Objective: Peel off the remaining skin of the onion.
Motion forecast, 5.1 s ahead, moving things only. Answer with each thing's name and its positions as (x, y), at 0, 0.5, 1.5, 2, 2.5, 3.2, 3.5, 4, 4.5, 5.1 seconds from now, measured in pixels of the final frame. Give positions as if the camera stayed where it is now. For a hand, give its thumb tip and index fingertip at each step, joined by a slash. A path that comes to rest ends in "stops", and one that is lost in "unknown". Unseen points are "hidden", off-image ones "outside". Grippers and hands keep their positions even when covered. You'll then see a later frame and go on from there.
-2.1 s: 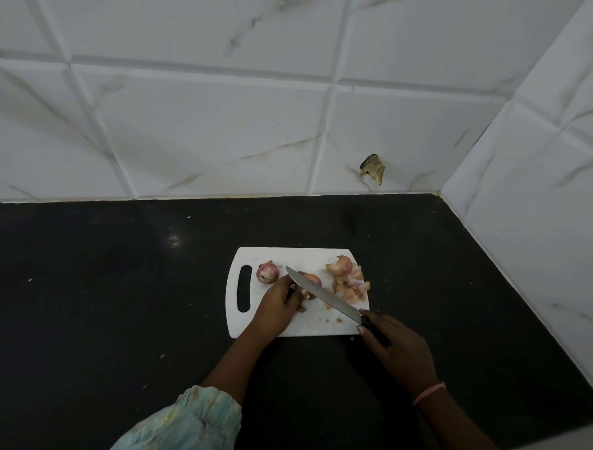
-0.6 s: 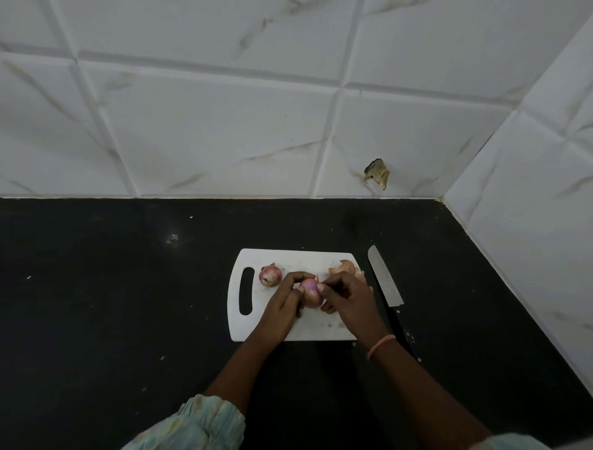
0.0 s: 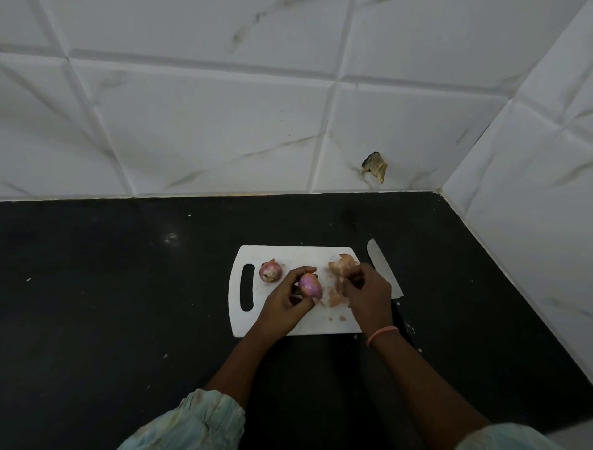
red onion: (310, 287) (315, 293) (311, 295) (315, 285) (307, 284) (303, 282) (299, 281) (300, 280) (300, 282) (295, 279)
left hand: (317, 297)/(315, 270) (321, 305)/(319, 277) (316, 308)/(322, 283) (306, 290)/(316, 271) (309, 278)/(313, 275) (304, 277)/(305, 269) (297, 282)/(302, 269) (299, 274)/(304, 273) (295, 274)/(299, 278) (293, 272)/(297, 274)
right hand: (344, 283)/(342, 276) (325, 287)/(325, 282) (318, 297)/(320, 292) (325, 279)/(328, 281) (314, 285)/(315, 287) (321, 278)/(310, 278) (322, 279)/(316, 278) (326, 267)/(318, 269) (325, 279)/(321, 270) (302, 278)/(305, 272)

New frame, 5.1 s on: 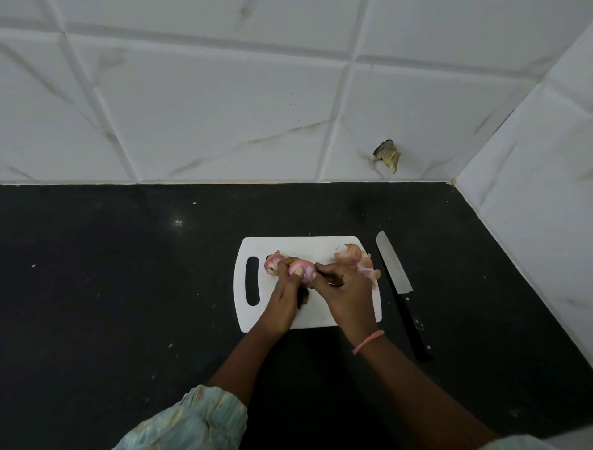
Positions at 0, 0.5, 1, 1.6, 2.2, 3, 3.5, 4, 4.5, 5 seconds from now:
red onion: (302, 272) (305, 268) (312, 267) (319, 267) (315, 261) (315, 264) (317, 260) (314, 260) (315, 265) (318, 266)
left hand: (301, 265)/(304, 267) (299, 260)/(300, 262) (312, 263)/(312, 255) (319, 260)/(321, 254) (312, 259)/(313, 247) (310, 250)/(317, 256) (308, 249)/(335, 253) (316, 251)/(331, 252) (317, 252)/(325, 258) (309, 258)/(330, 258)
right hand: (309, 272)/(313, 265) (315, 270)/(319, 263) (330, 265)/(329, 255) (331, 264)/(333, 255) (333, 262)/(332, 252) (333, 259)/(330, 262) (334, 257)/(332, 253) (333, 253)/(331, 250) (339, 253)/(336, 250) (347, 252)/(343, 250)

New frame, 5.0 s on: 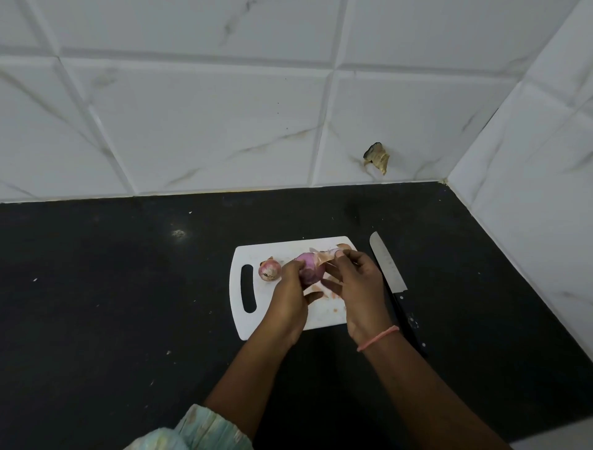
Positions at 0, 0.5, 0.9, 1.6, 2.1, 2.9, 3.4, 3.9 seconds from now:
red onion: (309, 268) (308, 267) (305, 264) (309, 264) (317, 266) (315, 277) (320, 277) (316, 269)
left hand: (300, 261)/(320, 260) (302, 261)/(318, 260) (308, 257)/(307, 248) (299, 259)/(312, 259) (309, 257)/(324, 263) (313, 261)/(328, 269) (313, 265)/(325, 267) (301, 259)/(323, 265)
right hand: (337, 253)/(333, 252) (339, 251)/(334, 250) (325, 259)/(324, 254) (330, 251)/(324, 249) (333, 243)/(330, 244) (343, 247)/(338, 239) (350, 248)/(344, 241) (363, 265)/(370, 258)

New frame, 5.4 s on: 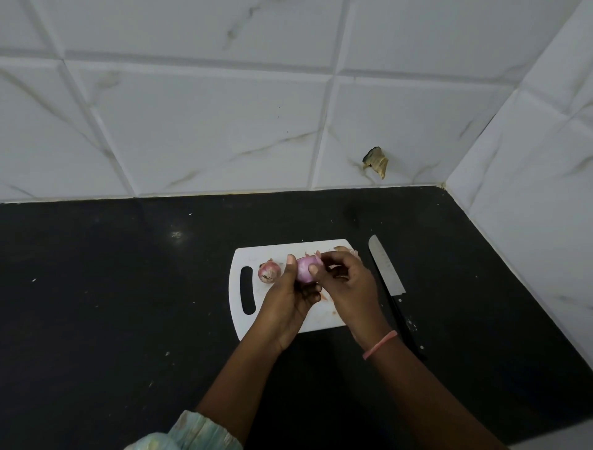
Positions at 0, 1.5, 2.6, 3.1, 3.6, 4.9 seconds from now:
left hand: (292, 254)/(320, 261) (294, 252)/(326, 270) (299, 247)/(326, 264) (309, 256)/(331, 269) (306, 254)/(328, 263) (297, 250)/(325, 263)

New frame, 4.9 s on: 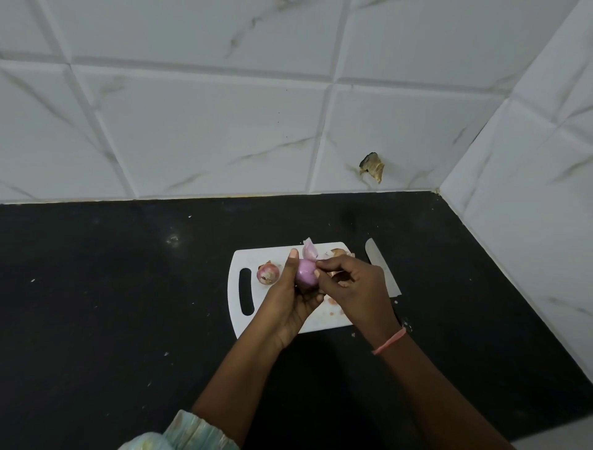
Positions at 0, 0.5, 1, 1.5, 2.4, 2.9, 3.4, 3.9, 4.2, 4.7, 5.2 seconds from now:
red onion: (308, 274) (307, 273) (303, 272) (301, 270) (304, 265) stops
left hand: (296, 251)/(323, 264) (298, 249)/(324, 263) (293, 247)/(318, 260) (289, 244)/(319, 264) (293, 238)/(320, 257) (296, 238)/(315, 255) (300, 240)/(323, 258) (295, 237)/(313, 251) (297, 240)/(316, 252) (294, 249)/(312, 254) (294, 241)/(320, 248)
right hand: (317, 272)/(316, 263) (316, 271)/(318, 268) (308, 276)/(312, 262) (320, 263)/(320, 259) (324, 261)/(321, 253) (313, 262)/(312, 261) (320, 254)/(314, 256) (318, 259)/(317, 254) (315, 257)/(318, 258) (325, 250)/(323, 248) (317, 259)/(316, 258)

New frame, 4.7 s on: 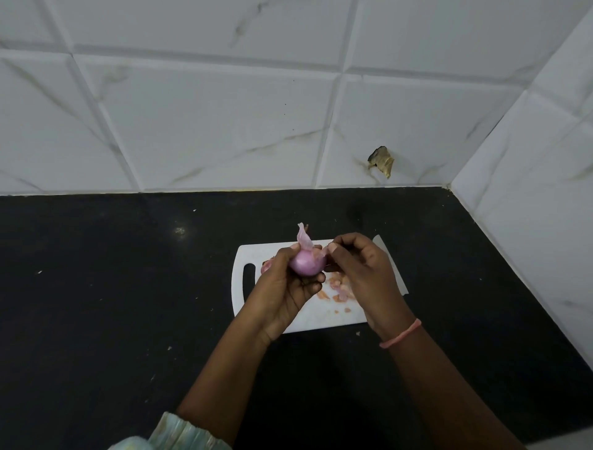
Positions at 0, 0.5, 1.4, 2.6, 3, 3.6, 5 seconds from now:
left hand: (299, 246)/(318, 252) (299, 239)/(326, 246) (289, 238)/(323, 246) (300, 260)/(316, 265) (296, 255)/(312, 262) (301, 261)/(315, 266) (306, 248)/(314, 281)
right hand: (331, 248)/(328, 246) (322, 257)/(322, 256) (345, 256)/(336, 239) (314, 263)/(315, 264) (312, 264)/(311, 257) (316, 264)/(317, 264) (322, 259)/(322, 256)

